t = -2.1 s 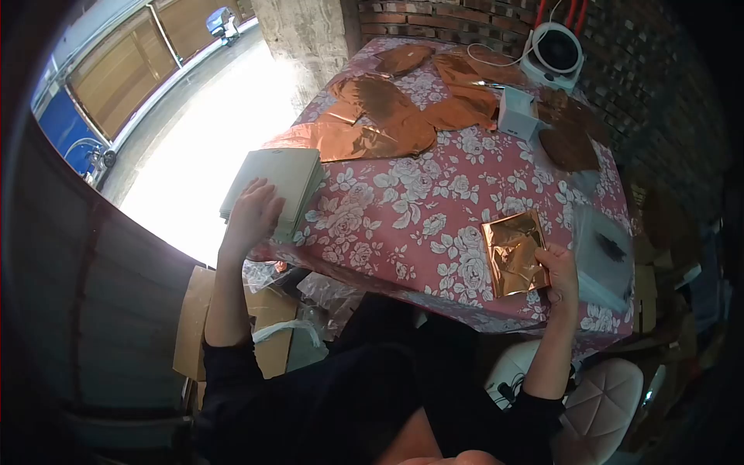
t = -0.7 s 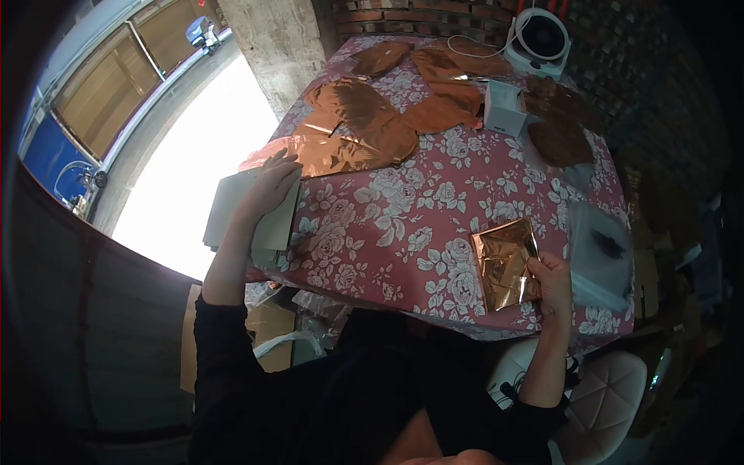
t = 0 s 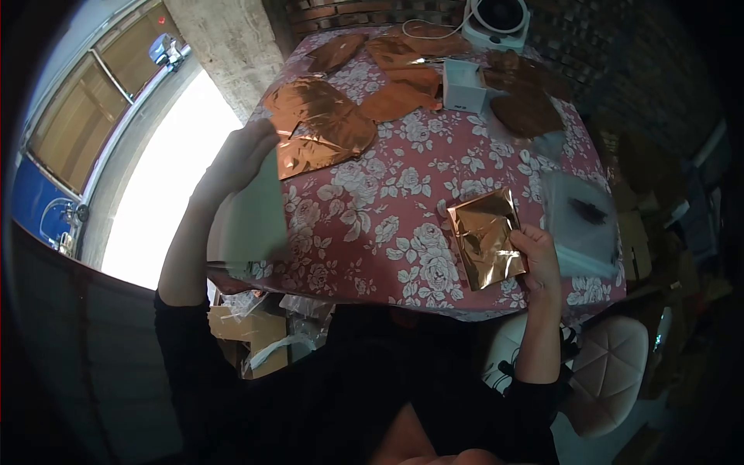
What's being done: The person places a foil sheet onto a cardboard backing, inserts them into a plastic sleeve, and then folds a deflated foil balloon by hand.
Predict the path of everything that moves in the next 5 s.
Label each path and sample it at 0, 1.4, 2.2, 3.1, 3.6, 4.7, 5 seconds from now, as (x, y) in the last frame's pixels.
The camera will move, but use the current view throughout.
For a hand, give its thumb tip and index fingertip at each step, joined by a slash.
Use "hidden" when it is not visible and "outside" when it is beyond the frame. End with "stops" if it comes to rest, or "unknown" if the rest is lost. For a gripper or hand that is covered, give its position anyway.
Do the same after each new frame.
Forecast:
folded copper foil balloon: (486, 238) (465, 231) (448, 237) (548, 260) (488, 224) (444, 239) (444, 239)
cardboard backing card: (249, 203) (439, 237) stops
left hand: (274, 138)/(271, 139) (403, 258)/(398, 235) (443, 256)/(445, 189) (513, 162)/(517, 158) (427, 248)/(434, 235) (437, 274)/(443, 207) (439, 276)/(445, 209)
right hand: (513, 231)/(510, 237) (479, 217)/(479, 222) (452, 216)/(446, 214) (581, 253)/(574, 256) (517, 207)/(516, 213) (481, 212)/(484, 193) (443, 272)/(466, 215)

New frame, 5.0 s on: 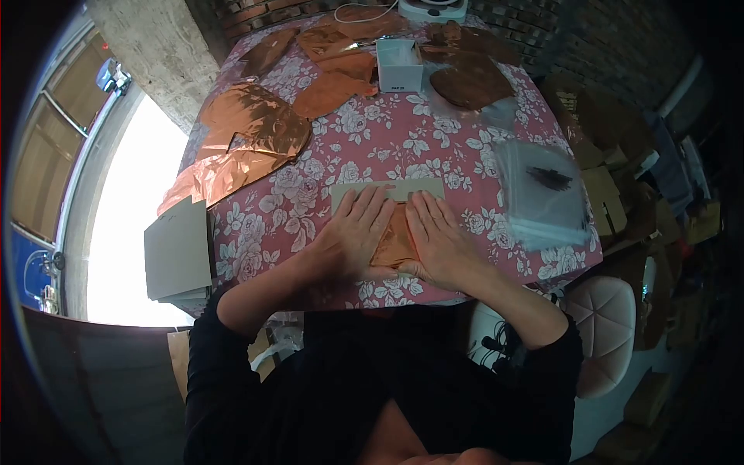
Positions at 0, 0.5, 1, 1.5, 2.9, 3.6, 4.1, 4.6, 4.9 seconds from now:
folded copper foil balloon: (392, 234) (392, 233) (426, 275) (436, 292) (440, 295) (438, 291) (436, 290) (427, 280) (423, 276)
cardboard backing card: (391, 227) (391, 227) (415, 264) (426, 279) (425, 282) (424, 281) (423, 280) (415, 266) (413, 263)
left hand: (394, 272)/(388, 202) (392, 278)/(386, 202) (420, 317)/(413, 238) (432, 340)/(429, 260) (426, 338)/(441, 262) (428, 338)/(460, 276) (429, 337)/(461, 274) (424, 319)/(449, 254) (431, 321)/(443, 250)
right hand: (397, 269)/(413, 205) (404, 271)/(418, 205) (435, 328)/(418, 333) (460, 310)/(448, 292) (481, 323)/(475, 300) (484, 308)/(469, 295) (472, 303)/(464, 304) (460, 284)/(454, 293) (455, 275)/(455, 288)

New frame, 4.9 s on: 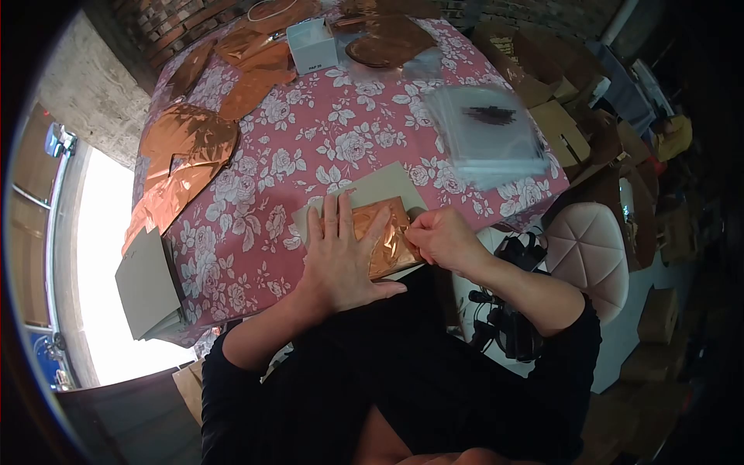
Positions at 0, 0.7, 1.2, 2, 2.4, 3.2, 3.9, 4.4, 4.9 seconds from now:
folded copper foil balloon: (373, 242) (370, 227) (372, 226) (372, 226) (372, 227) (368, 230) stops
left hand: (396, 286)/(386, 209) (400, 260)/(399, 201) (405, 260)/(404, 203) (417, 272)/(414, 214) (416, 274)/(413, 212) (411, 277)/(412, 212) (404, 272)/(410, 207) stops
right hand: (406, 233)/(411, 246) (411, 216)/(418, 229) (425, 220)/(440, 236) (435, 236)/(421, 237) (432, 236)/(422, 239) (434, 267)/(436, 235) (325, 37)/(325, 40) (310, 35)/(310, 34) (302, 4)/(309, 4)

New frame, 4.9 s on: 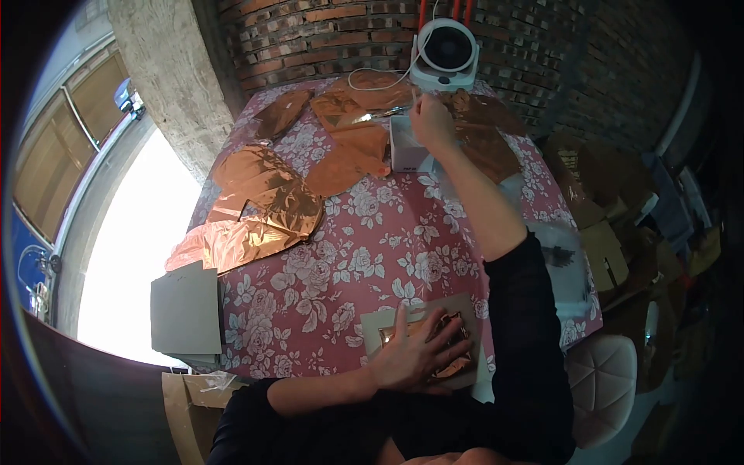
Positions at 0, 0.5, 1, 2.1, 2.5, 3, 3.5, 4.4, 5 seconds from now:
folded copper foil balloon: (425, 348) (430, 350) (433, 349) (436, 347) (435, 347) (434, 348) (429, 347) (430, 350) (435, 371)
cardboard backing card: (422, 345) (430, 349) (434, 349) (437, 347) (436, 346) (436, 347) (431, 346) (429, 350) (436, 370)
thin translucent straw: (414, 100) (516, 272) (490, 348) (478, 343) (475, 345) (507, 336) (460, 395) hidden hidden
left hand: (449, 390)/(471, 340) (449, 395)/(469, 342) (450, 393)/(470, 342) (455, 394)/(459, 329) (451, 394)/(465, 332) (452, 393)/(468, 334) (446, 396)/(467, 333) (437, 398)/(464, 334) (441, 418)/(473, 357)
right hand: (416, 102)/(421, 103) (519, 298)/(521, 284) (496, 362)/(499, 355) (489, 359)/(491, 351) (488, 358)/(484, 350) (518, 350)/(526, 348) (471, 393)/(483, 391) (485, 371)/(479, 390) (477, 380)/(463, 374)

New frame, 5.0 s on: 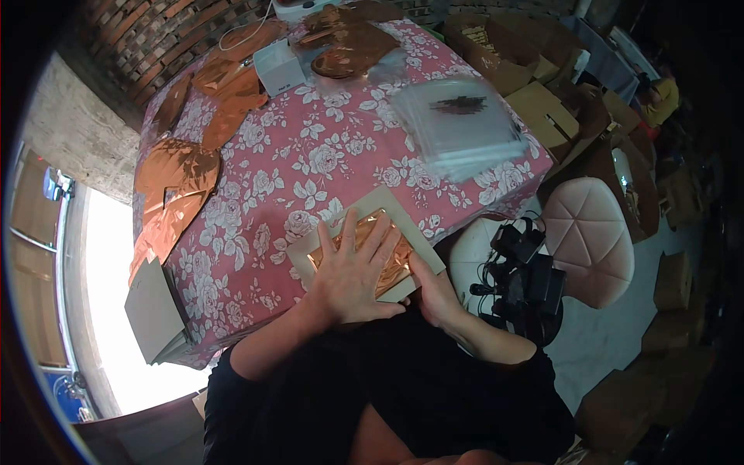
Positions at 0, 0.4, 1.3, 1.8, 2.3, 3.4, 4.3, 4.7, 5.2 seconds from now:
folded copper foil balloon: (364, 257) (362, 257) (367, 260) (379, 255) (539, 180) (591, 163) (473, 150) (422, 211) (424, 207)
cardboard backing card: (365, 256) (363, 257) (368, 260) (380, 256) (535, 176) (583, 158) (462, 152) (418, 213) (422, 208)
clear plastic sleeve with printed text: hidden hidden hidden (450, 126) (449, 126) (401, 45) (251, 254) (266, 243) (266, 241)
left hand: (398, 308)/(394, 227) (403, 307)/(392, 226) (243, 229)/(289, 204) (291, 233)/(296, 224) (408, 138)/(413, 123) (337, 69)/(347, 47) (311, 278)/(287, 253) (315, 252)/(293, 244) (309, 249)/(302, 247)
right hand: (415, 252)/(400, 252) (406, 266)/(398, 249) (393, 270)/(392, 248) (410, 265)/(412, 241) (568, 205)/(562, 190) (601, 198)/(591, 180) (511, 164)/(497, 157) (454, 204)/(448, 185) (456, 201)/(453, 180)

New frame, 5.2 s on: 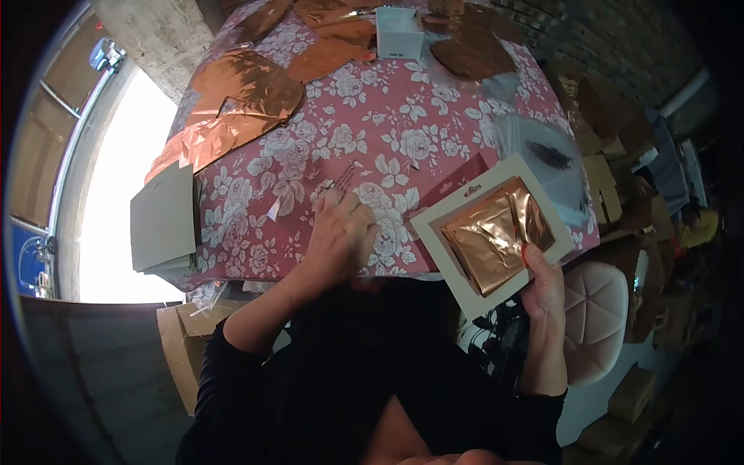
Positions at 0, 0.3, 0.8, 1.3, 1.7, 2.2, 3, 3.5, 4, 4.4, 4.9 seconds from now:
folded copper foil balloon: (495, 236) (481, 236) (450, 266) (444, 270) (440, 273) (419, 273) (396, 274) (363, 287) (357, 330) (352, 339) (358, 329)
cardboard backing card: (493, 236) (480, 236) (448, 267) (442, 271) (437, 274) (418, 273) (396, 273) (359, 283) (355, 324) (352, 329) (356, 311)
clear plastic sleeve with printed text: (339, 203) (341, 204) (358, 211) (364, 222) (365, 227) (362, 230) (360, 234) (326, 248) (346, 289) (342, 300) (351, 299)
left hand: (374, 229)/(368, 224) (378, 232)/(374, 232) (394, 241)/(390, 239) (402, 256)/(399, 248) (399, 260)/(397, 256) (375, 264)/(374, 257) (330, 288)/(327, 273) (300, 273)/(307, 260) (310, 298)/(319, 291) (307, 306)/(315, 294) (313, 325)/(326, 318)
right hand: (529, 246)/(528, 224) (516, 245)/(521, 218) (481, 268)/(477, 245) unknown

